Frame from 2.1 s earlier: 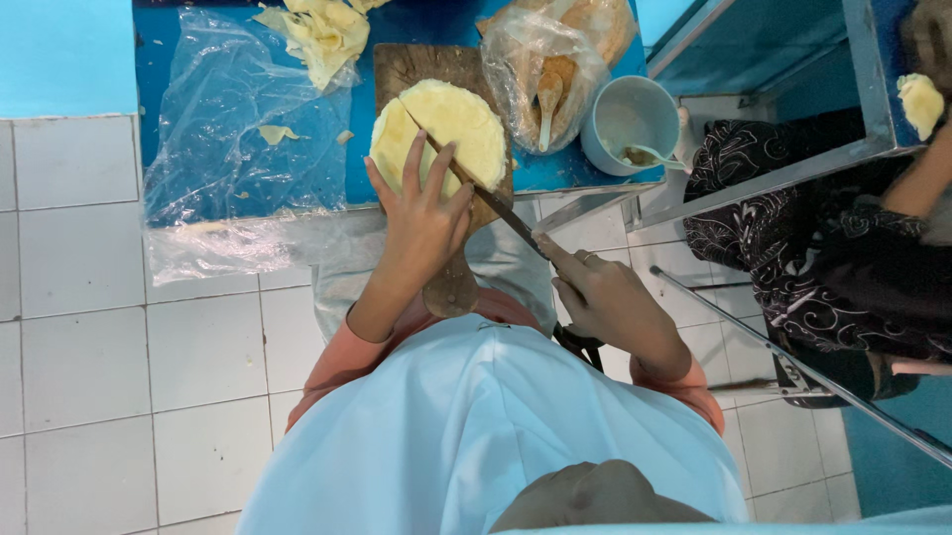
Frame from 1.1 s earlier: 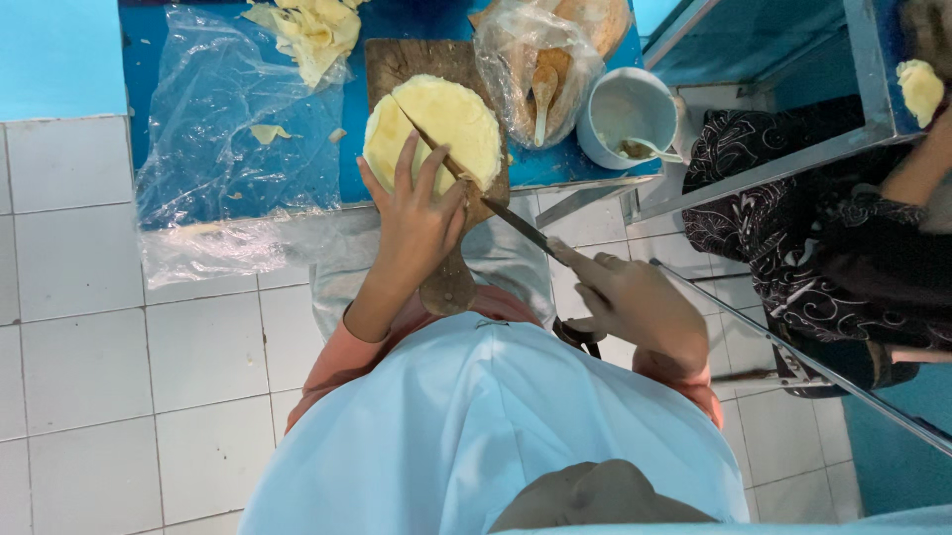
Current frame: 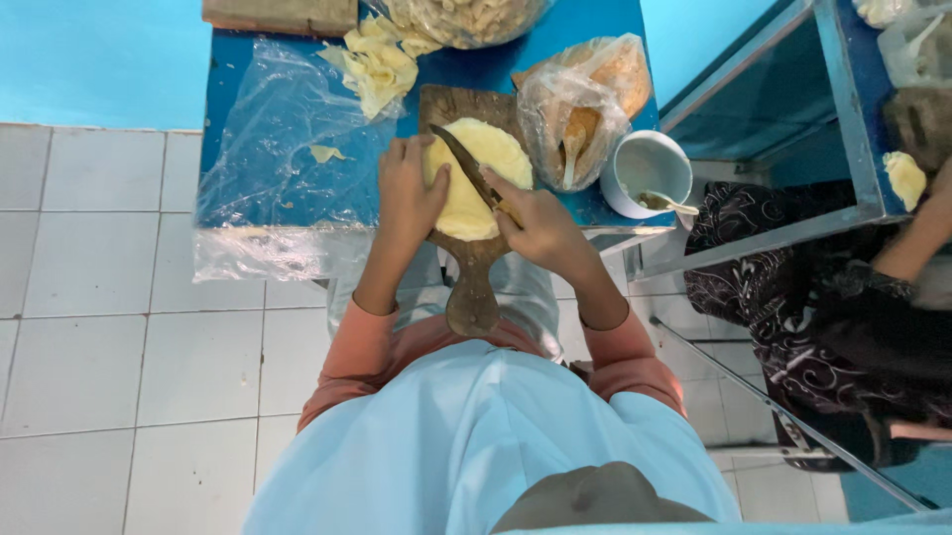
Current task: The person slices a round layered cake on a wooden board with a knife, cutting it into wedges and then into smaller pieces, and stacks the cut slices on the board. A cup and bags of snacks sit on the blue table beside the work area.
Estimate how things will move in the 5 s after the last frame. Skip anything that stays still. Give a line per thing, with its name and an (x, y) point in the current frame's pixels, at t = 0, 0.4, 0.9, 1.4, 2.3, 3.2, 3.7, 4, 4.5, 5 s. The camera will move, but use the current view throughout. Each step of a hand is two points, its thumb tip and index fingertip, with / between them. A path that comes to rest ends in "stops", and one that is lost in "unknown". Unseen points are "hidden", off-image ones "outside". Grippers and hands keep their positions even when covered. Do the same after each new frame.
kitchen knife with wooden handle: (479, 180) (470, 162) (459, 142) (474, 156) (489, 153) (508, 146) (506, 154) (512, 156) (546, 169) (570, 188)
pale yellow layered cake half: (455, 196) (447, 186) (443, 166) (448, 172) (454, 163) (457, 153) (455, 162) (459, 160) (452, 143) (460, 133)
left hand: (445, 167)/(431, 136) (437, 154)/(418, 133) (432, 131)/(415, 113) (432, 136)/(417, 119) (439, 125)/(422, 115) (447, 117)/(418, 102) (445, 125)/(419, 107) (448, 122)/(422, 94) (523, 201)/(506, 152) (515, 190)/(503, 148)
right hand: (499, 215)/(483, 163) (495, 196)/(476, 142) (480, 183)/(460, 126) (501, 194)/(478, 143) (522, 196)/(501, 147) (538, 200)/(523, 145) (535, 207)/(522, 151) (541, 211)/(527, 156) (575, 226)/(563, 169) (604, 238)/(584, 182)

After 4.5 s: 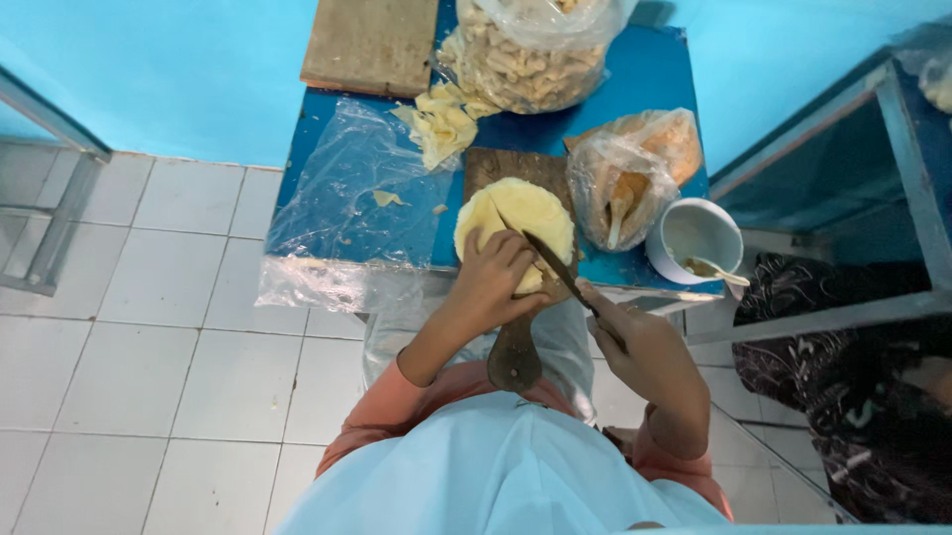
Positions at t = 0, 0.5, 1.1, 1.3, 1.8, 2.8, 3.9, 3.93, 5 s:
kitchen knife with wooden handle: (567, 278) (589, 295) (543, 250) (530, 241) (535, 253) (564, 239) (518, 239) stops
left hand: (546, 301)/(533, 258) (538, 292)/(530, 255) (497, 205)/(475, 194) (490, 198)/(469, 189) (472, 200)/(453, 182) (521, 279)/(485, 201) (488, 201)/(466, 196) stops
right hand: (592, 332)/(582, 280) (621, 346)/(602, 293) (566, 297)/(558, 250) (552, 284)/(543, 233) (561, 296)/(554, 242) (565, 284)/(575, 236) (536, 277)/(530, 232) (536, 277)/(529, 232) (537, 286)/(531, 240)

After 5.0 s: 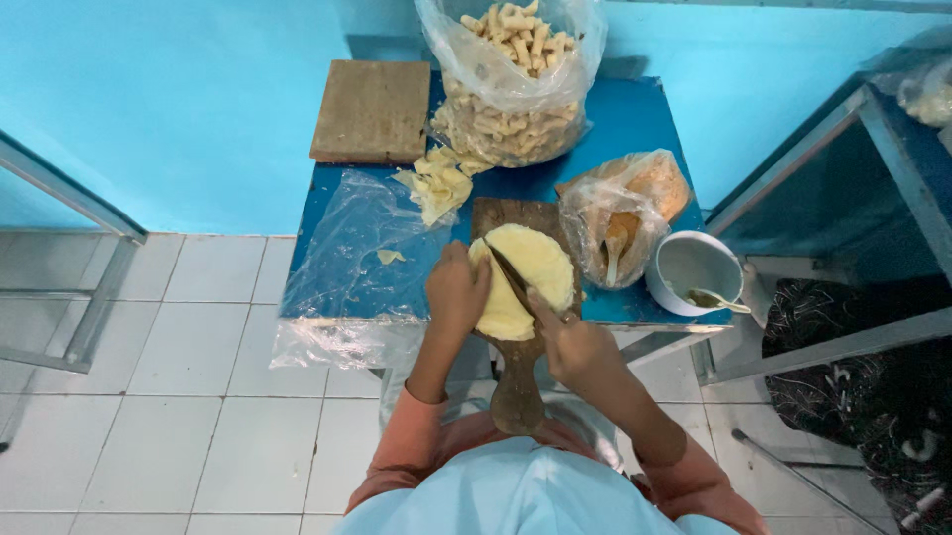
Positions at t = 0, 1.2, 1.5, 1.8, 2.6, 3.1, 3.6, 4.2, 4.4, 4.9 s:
kitchen knife with wooden handle: (522, 290) (525, 301) (574, 294) (593, 290) (596, 285) (615, 281) (633, 287) (663, 239) (612, 221) (614, 204)
pale yellow layered cake half: (498, 299) (487, 310) (485, 309) (428, 271) (402, 286) stops
pale yellow layered cake half: (538, 263) (538, 263) (538, 263) (538, 263) (538, 275) (536, 276) (539, 277) (552, 312) (549, 337) (531, 325)
left hand: (489, 255)/(468, 255) (483, 281)/(464, 265) (486, 274)/(466, 254) (416, 232)/(389, 209) (518, 259)/(491, 234) (523, 255)/(498, 240) (525, 253)/(507, 223) (555, 309)/(528, 222) (556, 328)/(527, 235) (539, 345)/(519, 261)
right hand: (545, 331)/(535, 287) (553, 348)/(542, 304) (585, 344)/(588, 296) (595, 333)/(602, 290) (592, 330)/(641, 279) (597, 330)/(659, 283) (602, 332)/(665, 292) (572, 329)/(657, 241) (550, 327)/(618, 220) (547, 304)/(628, 206)

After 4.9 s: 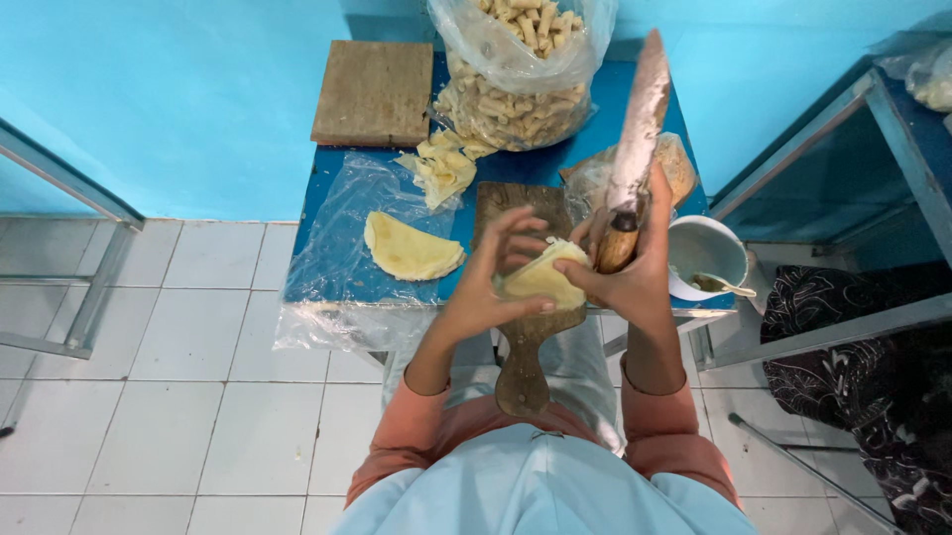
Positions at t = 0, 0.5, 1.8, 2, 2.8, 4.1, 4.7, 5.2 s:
kitchen knife with wooden handle: (634, 156) (637, 182) (674, 234) (671, 236) (643, 247) (572, 290) stops
pale yellow layered cake half: (546, 278) (536, 269) (515, 264) (515, 264) (515, 264) (532, 268) stops
left hand: (550, 305)/(532, 218) (506, 272)/(493, 244) (522, 470)/(725, 447) (530, 472)/(734, 449) (559, 312)/(545, 259) (538, 297)/(532, 287) (540, 440)/(649, 515) (581, 465)/(687, 529)
right hand: (560, 263)/(648, 158) (570, 243)/(645, 182) (603, 279)/(683, 243) (602, 280)/(681, 242) (615, 294)/(660, 247) (580, 343)/(586, 286) (581, 335)/(589, 278) (578, 334)/(586, 279)

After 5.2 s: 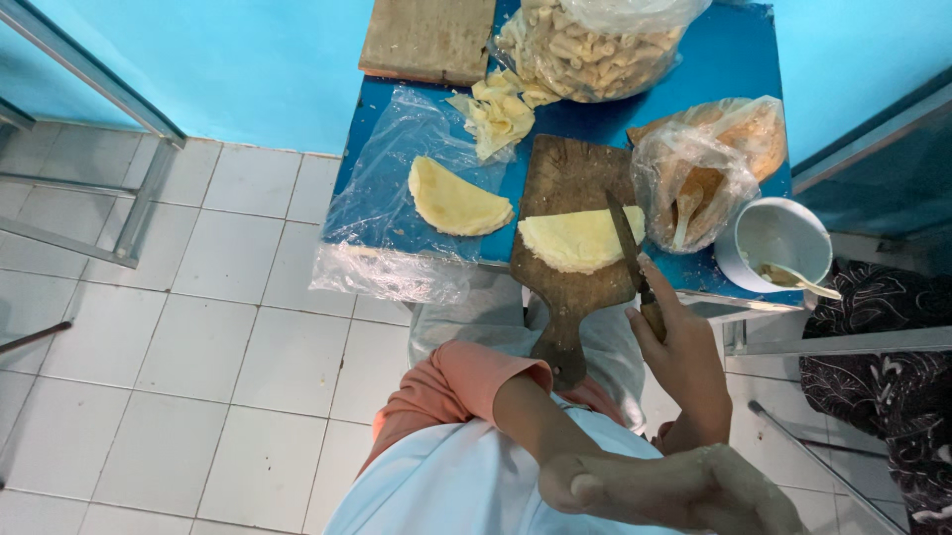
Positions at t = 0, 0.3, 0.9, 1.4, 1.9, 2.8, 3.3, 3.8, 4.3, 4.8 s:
kitchen knife with wooden handle: (634, 263) (632, 261) (634, 266) (610, 273) (606, 272) (598, 273) (599, 274) (597, 269) (588, 271) (585, 277)
left hand: (653, 486)/outside (685, 519)/outside (564, 231)/(557, 194) (572, 259)/(559, 234) (586, 290)/(577, 252) (590, 291)/(579, 251) (590, 291)/(580, 251) (585, 294)/(579, 264) (577, 297)/(572, 267) (567, 293)/(565, 275)
right hand: (628, 314)/(650, 256) (628, 315)/(648, 256) (635, 329)/(653, 264) (614, 335)/(626, 273) (607, 334)/(620, 274) (600, 331)/(612, 272) (601, 334)/(615, 278) (608, 326)/(611, 268) (592, 330)/(598, 274) (589, 328)/(595, 276)

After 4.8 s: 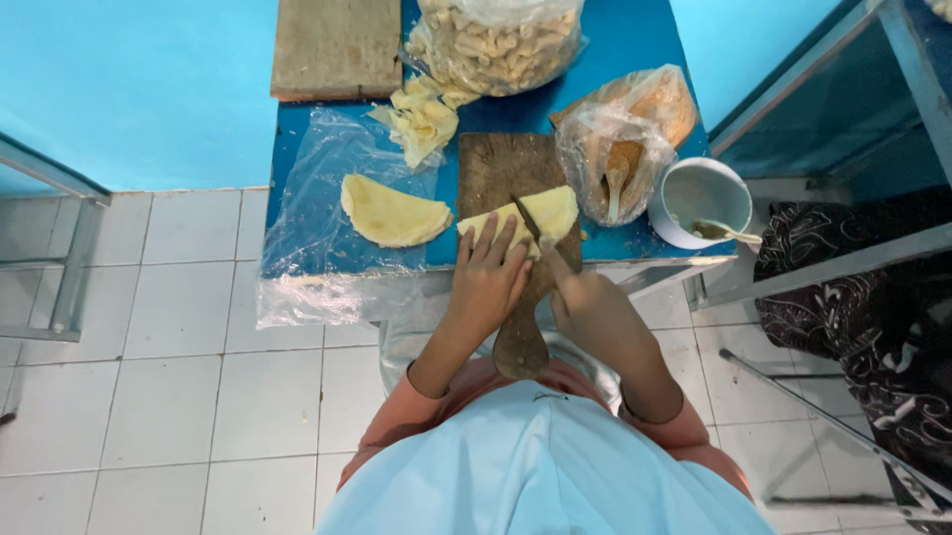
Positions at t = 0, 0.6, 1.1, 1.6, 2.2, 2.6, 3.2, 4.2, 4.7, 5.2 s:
kitchen knife with wooden handle: (541, 244) (548, 260) (544, 260) (544, 264) (536, 254) (538, 254) (583, 311) (576, 268) (554, 263) (543, 261)
left hand: (528, 265)/(522, 247) (529, 267)/(525, 247) (527, 266)/(522, 250) (524, 264)/(521, 249) (523, 266)/(521, 251) (522, 265)/(521, 248) (526, 265)/(521, 244) (510, 233)/(494, 206) (504, 232)/(485, 215) (504, 231)/(488, 217)
right hand: (555, 294)/(551, 241) (567, 322)/(563, 261) (561, 322)/(556, 261) (565, 330)/(557, 268) (549, 313)/(545, 258) (551, 316)/(547, 258) (615, 372)/(594, 308) (594, 320)/(587, 259) (566, 317)/(563, 254) (558, 314)/(552, 256)

